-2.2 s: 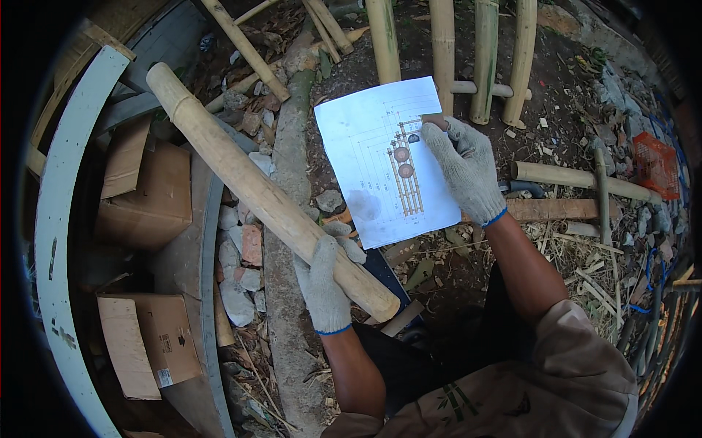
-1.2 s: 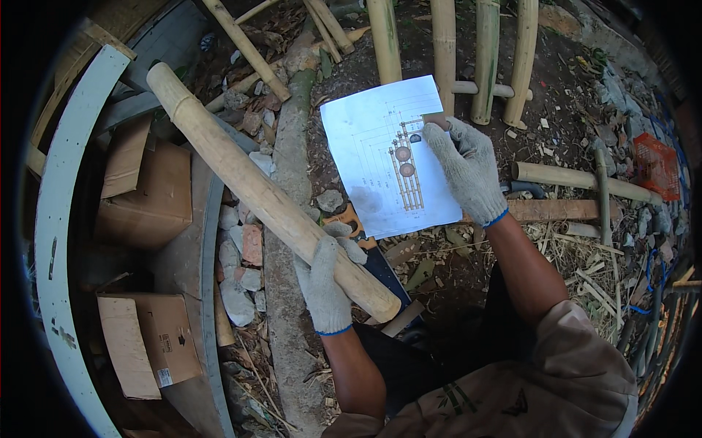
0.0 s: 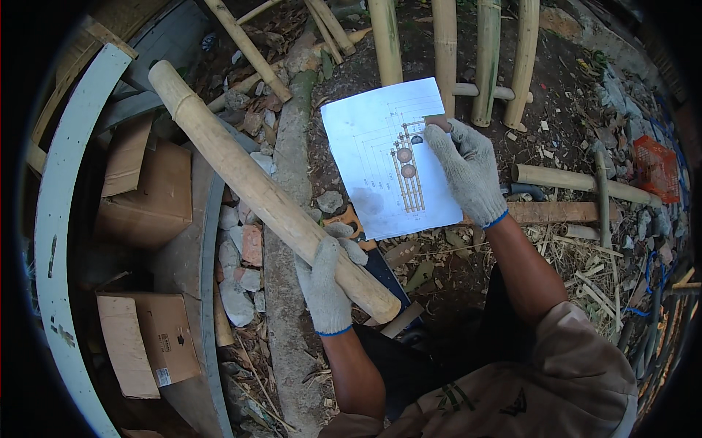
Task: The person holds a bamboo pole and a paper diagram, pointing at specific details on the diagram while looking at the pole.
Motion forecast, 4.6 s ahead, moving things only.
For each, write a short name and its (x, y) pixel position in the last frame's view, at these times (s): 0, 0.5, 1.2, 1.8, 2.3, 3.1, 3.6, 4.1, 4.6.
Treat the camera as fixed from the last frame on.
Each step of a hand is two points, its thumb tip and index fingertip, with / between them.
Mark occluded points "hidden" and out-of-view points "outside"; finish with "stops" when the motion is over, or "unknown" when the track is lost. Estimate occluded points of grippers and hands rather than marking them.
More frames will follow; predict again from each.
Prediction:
pale bamboo pole: (269, 200) (270, 200) (268, 202) (269, 201) (307, 186) (400, 287) (333, 267) stops
white paper diagram: (391, 161) (390, 160) (390, 160) (388, 166) (390, 164) (394, 163) (403, 167) (374, 190) (353, 189)
left hand: (331, 240)/(326, 225) (331, 240)/(325, 225) (331, 243)/(323, 223) (332, 238)/(324, 223) (354, 222)/(336, 213) (397, 232)/(376, 228) (365, 202)/(356, 191) (340, 229)/(339, 193) (321, 219)/(320, 212)

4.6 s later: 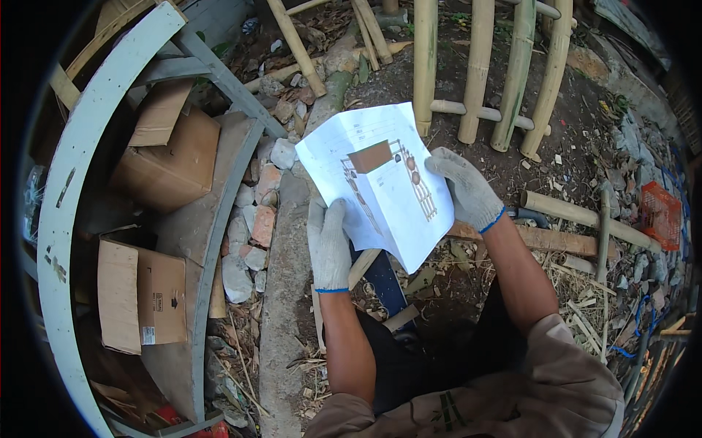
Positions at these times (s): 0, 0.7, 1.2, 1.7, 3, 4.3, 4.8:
white paper diagram: (378, 183) (514, 149) (584, 169) (618, 170) (575, 191) (585, 190) (583, 191)
left hand: (344, 205)/(344, 199) (429, 199)/(418, 197) (445, 200)/(435, 193) (492, 207)/(479, 192) (509, 185)/(508, 197) (513, 184)/(517, 197) (512, 184)/(517, 196)
right hand: (432, 163)/(428, 165) (566, 152)/(574, 136) (605, 170)/(606, 159) (639, 168)/(635, 151) (638, 207)/(640, 195) (643, 215)/(646, 203) (642, 215)/(646, 203)

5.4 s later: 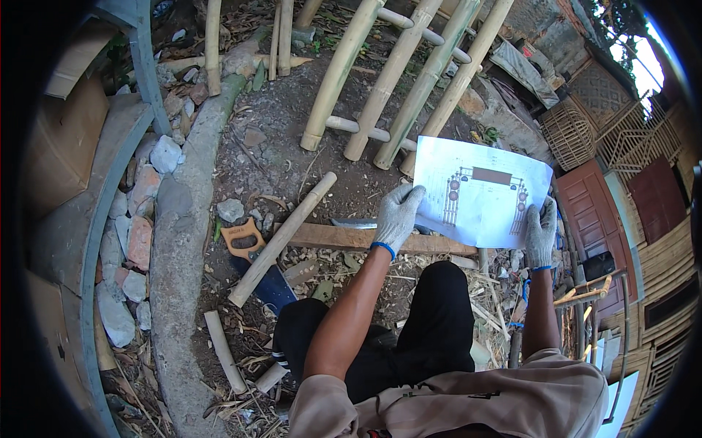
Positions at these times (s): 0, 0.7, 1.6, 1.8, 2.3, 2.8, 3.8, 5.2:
white paper diagram: (483, 192) (482, 191) (482, 191) (483, 191) (482, 191) (482, 191) (474, 216) (467, 214)
right hand: (533, 206)/(535, 197) (532, 206)/(534, 196) (533, 205)/(535, 197) (533, 206)/(535, 198) (533, 206)/(535, 197) (532, 206)/(534, 196) (526, 217)/(530, 199) (517, 216)/(516, 208)

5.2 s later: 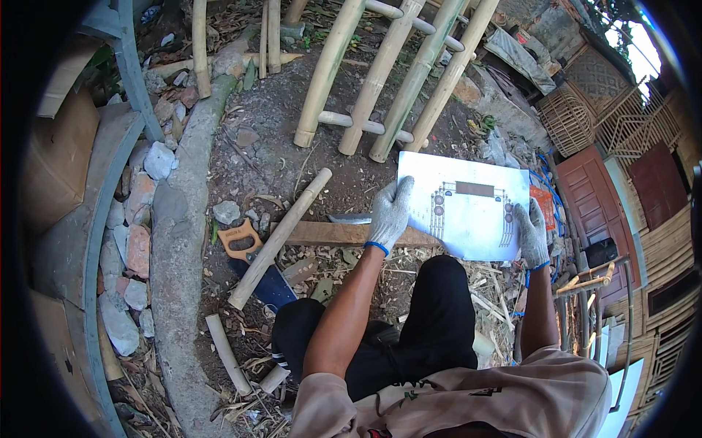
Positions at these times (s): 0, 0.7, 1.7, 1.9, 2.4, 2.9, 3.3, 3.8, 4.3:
white paper diagram: (465, 206) (470, 205) (514, 201) (526, 210) (516, 227) (458, 239) (444, 257) (492, 286) (494, 287)
left hand: (410, 180)/(414, 186) (413, 179)/(416, 185) (431, 230)/(419, 224) (427, 237)/(414, 227) (428, 248)/(414, 238) (418, 259)/(407, 252) (423, 276)/(412, 261) (424, 277)/(413, 259) (428, 266)/(416, 250)
right hand: (517, 206)/(515, 199) (521, 205)/(519, 198) (545, 210)/(546, 200) (550, 216)/(551, 207) (541, 233)/(541, 226) (472, 242)/(471, 234) (463, 278)/(463, 276) (468, 304)/(471, 303) (518, 302)/(520, 295)

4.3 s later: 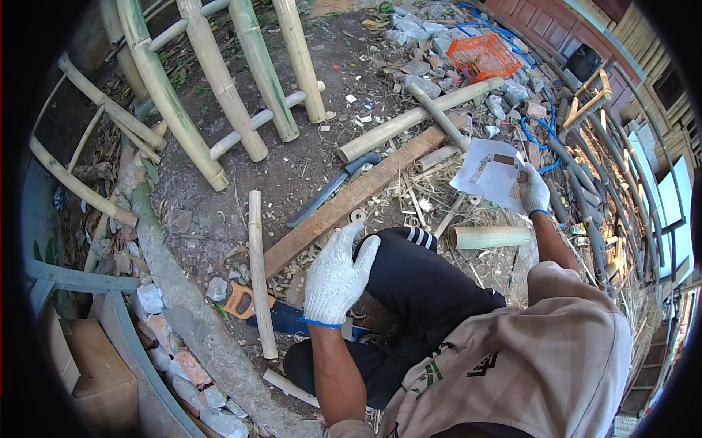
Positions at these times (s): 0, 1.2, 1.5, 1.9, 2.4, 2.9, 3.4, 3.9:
white paper diagram: (491, 173) (542, 142) (543, 141) (541, 144) (535, 142) (513, 150) (418, 134) (306, 163)
left hand: (372, 241)/(356, 226) (367, 237)/(351, 225) (368, 236)/(351, 224) (365, 237)/(350, 224) (366, 237)/(350, 224) (362, 238)/(347, 226) (376, 219)/(361, 225) (297, 211)/(273, 217)
right hand: (525, 175)/(524, 166) (577, 159)/(575, 156) (576, 159)/(573, 155) (576, 160)/(573, 156) (567, 159)/(566, 155) (548, 163)/(546, 160) (440, 125)/(435, 115) (341, 116)/(335, 116)

